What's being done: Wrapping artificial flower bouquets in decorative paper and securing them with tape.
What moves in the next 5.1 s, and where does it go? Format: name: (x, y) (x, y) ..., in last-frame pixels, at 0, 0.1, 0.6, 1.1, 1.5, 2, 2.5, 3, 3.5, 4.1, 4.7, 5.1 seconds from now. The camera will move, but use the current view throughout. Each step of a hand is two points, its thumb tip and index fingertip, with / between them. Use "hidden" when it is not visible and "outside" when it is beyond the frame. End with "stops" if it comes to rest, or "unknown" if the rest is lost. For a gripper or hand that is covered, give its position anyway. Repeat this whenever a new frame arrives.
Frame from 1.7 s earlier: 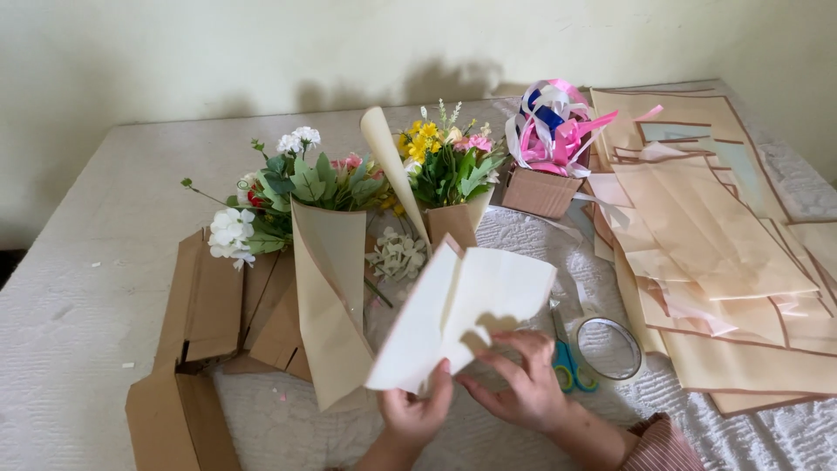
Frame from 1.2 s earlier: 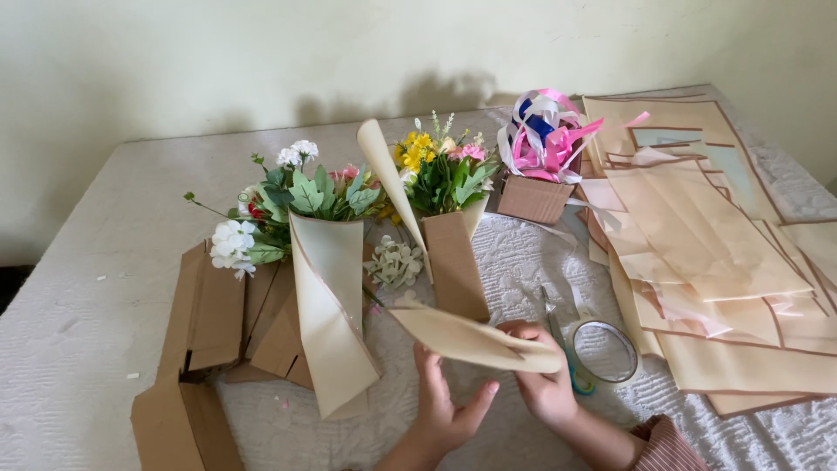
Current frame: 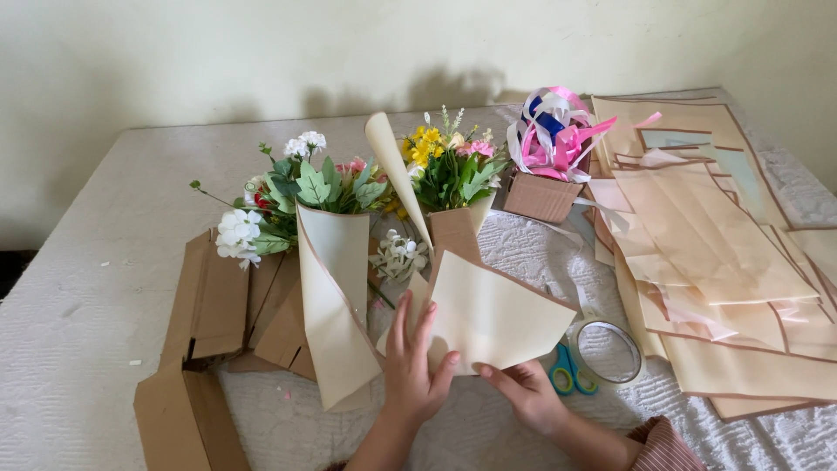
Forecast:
cream wrapping paper sheet: (484, 314) (487, 314) (487, 325) (410, 375) (427, 392) (432, 381) (431, 388) (446, 383) (460, 397) (469, 414) (480, 443) (470, 355)
left hand: (454, 350)/(432, 306) (452, 350)/(426, 304) (445, 342)/(435, 312) (421, 333)/(427, 313) (397, 319)/(416, 306) (376, 303)/(411, 297) (371, 339)/(398, 308) (394, 381)/(384, 348) (437, 399)/(418, 369) (450, 400)/(445, 365) (447, 404)/(453, 378) (442, 366)/(447, 343)
right hand: (483, 368)/(471, 346) (483, 369)/(471, 353) (485, 387)/(486, 366) (477, 438)/(470, 426) (504, 424)/(508, 374) (487, 422)/(488, 416) (514, 415)/(522, 421) (517, 405)/(533, 411) (524, 455)/(520, 439) (535, 426)/(533, 438) (517, 397)/(510, 356) (548, 354)/(544, 343)

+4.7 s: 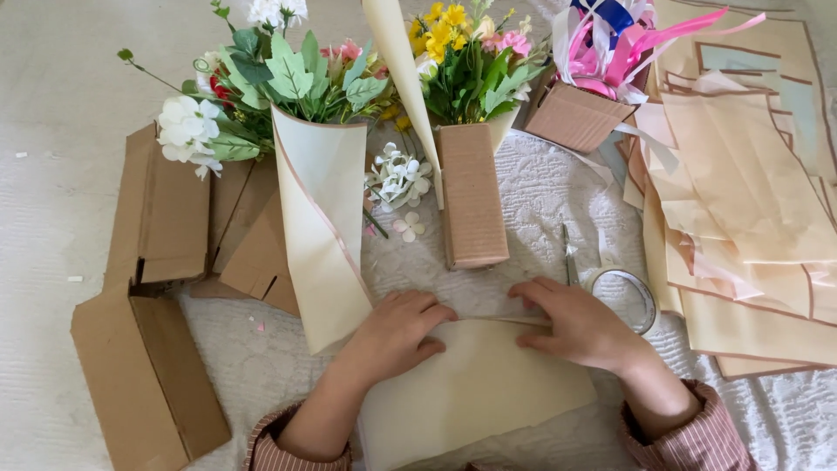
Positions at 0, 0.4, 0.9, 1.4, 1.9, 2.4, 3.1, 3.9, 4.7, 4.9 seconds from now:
cream wrapping paper sheet: (473, 386) (474, 298) (482, 289) (486, 301) (443, 329) (431, 296) (459, 294) (440, 290) (457, 291) (466, 302)
yellow and pink bouquet in cardboard holder: (463, 123) (463, 123) (463, 123) (463, 123) (462, 121) (469, 94) (460, 81) stops
left hand: (441, 345)/(450, 319) (441, 307)/(451, 284) (410, 295)/(386, 277) (464, 333)/(457, 277) (447, 307)/(418, 262) (441, 308)/(412, 262) (465, 326)/(440, 272) (433, 304)/(414, 262) (422, 307)/(437, 313) (453, 327)/(447, 341)
right hand: (518, 343)/(513, 299) (560, 303)/(558, 291) (559, 330)/(543, 305) (540, 271)/(522, 301) (460, 237)/(469, 225) (470, 227)/(496, 205) (500, 216)/(517, 190) (465, 346)/(454, 329) (483, 365)/(503, 349) (500, 358)/(500, 345)

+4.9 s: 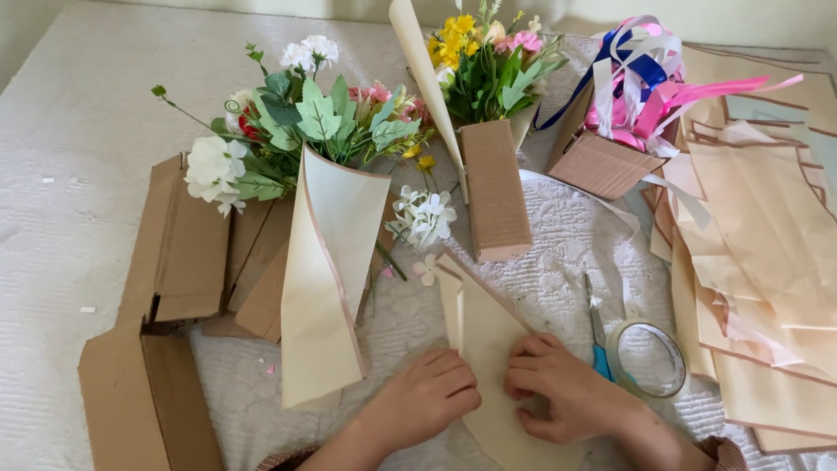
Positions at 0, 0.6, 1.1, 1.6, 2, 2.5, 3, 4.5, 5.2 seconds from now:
cream wrapping paper sheet: (487, 353) (480, 355) (477, 352) (477, 351) (481, 355) (485, 355) (480, 348) (475, 336) (482, 335)
left hand: (474, 382)/(467, 397) (465, 374)/(462, 355) (476, 392)/(464, 342) (477, 395)/(464, 335) (471, 354)/(453, 303) (440, 270)/(427, 255) (420, 269)/(409, 282) (463, 368)/(485, 371) (496, 352)/(503, 346)
right hand: (521, 415)/(521, 400) (500, 403)/(495, 394) (506, 412)/(499, 391) (499, 401)/(492, 387) (496, 406)/(492, 389) (499, 412)/(507, 396) (501, 416)/(512, 398) (498, 409)/(500, 379) (520, 397)/(505, 355)

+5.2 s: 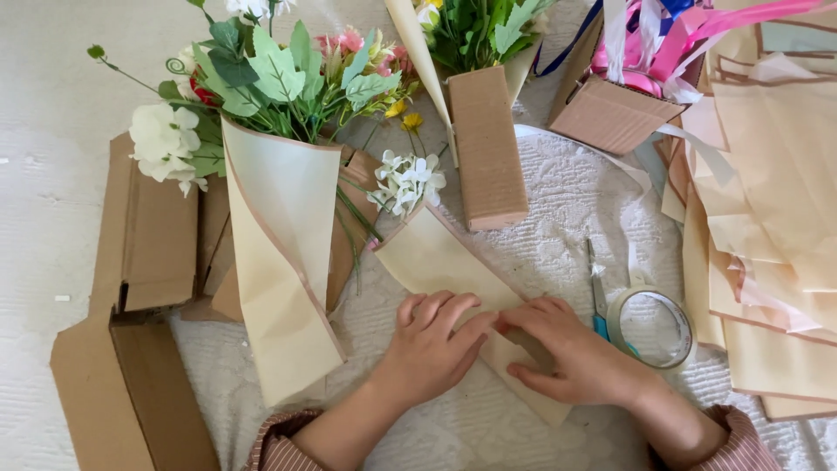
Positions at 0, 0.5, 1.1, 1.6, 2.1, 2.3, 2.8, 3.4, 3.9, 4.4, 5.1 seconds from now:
cream wrapping paper sheet: (468, 307) (473, 311) (476, 320) (474, 317) (479, 320) (480, 319) (474, 319) (474, 329) (470, 326) (467, 321) (470, 317)
left hand: (481, 326)/(489, 320) (501, 369)/(496, 313) (500, 383)/(497, 296) (497, 376)/(495, 294) (477, 334)/(466, 301) (475, 332)/(465, 295) (424, 274)/(398, 226) (406, 264)/(401, 274) (445, 316)/(433, 296) (510, 401)/(496, 399) (503, 399)/(499, 389)
right hand: (509, 369)/(493, 327) (511, 363)/(495, 344) (508, 379)/(489, 337) (502, 387)/(489, 360) (503, 391)/(497, 360) (505, 393)/(501, 360) (501, 389)/(482, 340) (508, 392)/(485, 347) (506, 395)/(488, 353) (513, 385)/(503, 352) (514, 367)/(513, 350)

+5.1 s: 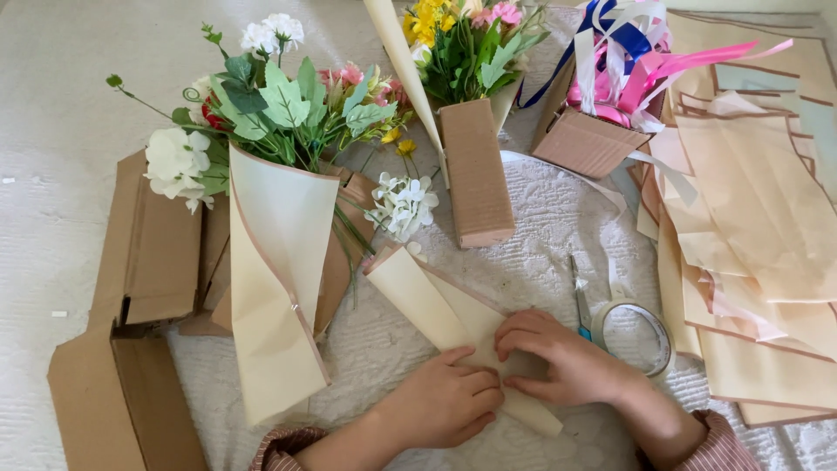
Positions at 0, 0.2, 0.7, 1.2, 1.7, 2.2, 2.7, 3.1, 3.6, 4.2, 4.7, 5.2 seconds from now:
roll of tape: (634, 338) (634, 338) (634, 338) (634, 338) (634, 338) (634, 338) (634, 338) (634, 338) (634, 338) (634, 338) (633, 339) (636, 319)
left hand: (494, 413)/(490, 402) (492, 405)/(486, 394) (487, 400)/(483, 389) (478, 373)/(491, 354) (476, 365)/(496, 359) (463, 372)/(504, 364) (472, 374)/(485, 349) (476, 375)/(480, 351) (491, 387)/(497, 380) (496, 407)/(499, 364) (500, 384)/(493, 362) (500, 357)/(493, 356)
right hand: (503, 380)/(502, 363) (505, 362)/(504, 351) (509, 341)/(505, 337) (508, 345)/(508, 329) (503, 349)/(495, 342) (504, 354)/(492, 342) (507, 345)/(496, 335) (504, 351)/(494, 346) (504, 355)/(499, 354) (504, 353)/(498, 352) (615, 310)/(600, 293) (643, 293)/(623, 288)

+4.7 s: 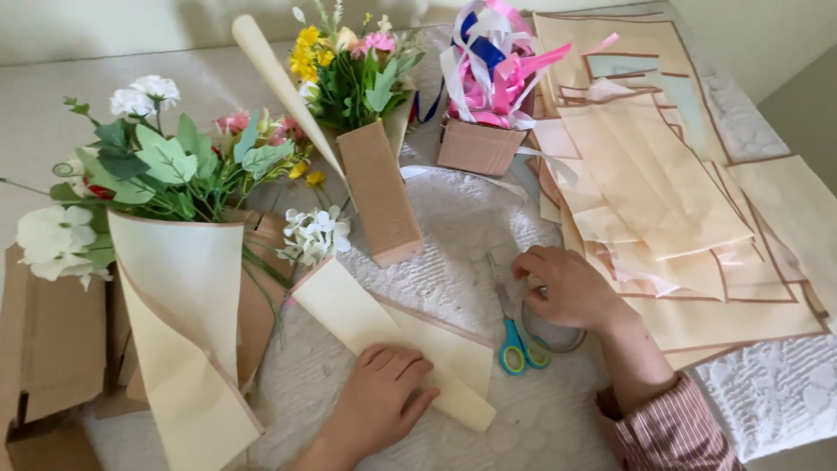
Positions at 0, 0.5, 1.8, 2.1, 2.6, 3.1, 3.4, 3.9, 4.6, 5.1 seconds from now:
roll of tape: (553, 319) (544, 302) (439, 350) (439, 349) (439, 348) (439, 348) (439, 348) (440, 348) (440, 347) (433, 340)
blue-handled scissors: (511, 328) (511, 328) (511, 328) (511, 328) (511, 328) (511, 321) (526, 318) (520, 301) (511, 294) (511, 294)
left hand: (438, 391)/(430, 370) (434, 364)/(429, 365) (430, 366)/(426, 356) (429, 366)/(426, 356) (430, 366)/(425, 355) (430, 365)/(426, 354) (430, 365)/(426, 353) (430, 366)/(428, 354) (432, 366)/(426, 357) (438, 367)/(421, 362)
right hand: (535, 295)/(519, 282) (548, 276)/(529, 275) (488, 289)/(488, 271) (498, 272)/(500, 270) (493, 282)/(497, 275) (491, 293)/(503, 288) (504, 293)/(507, 286) (501, 273)/(491, 267) (495, 310)/(489, 282) (448, 356)/(427, 344)

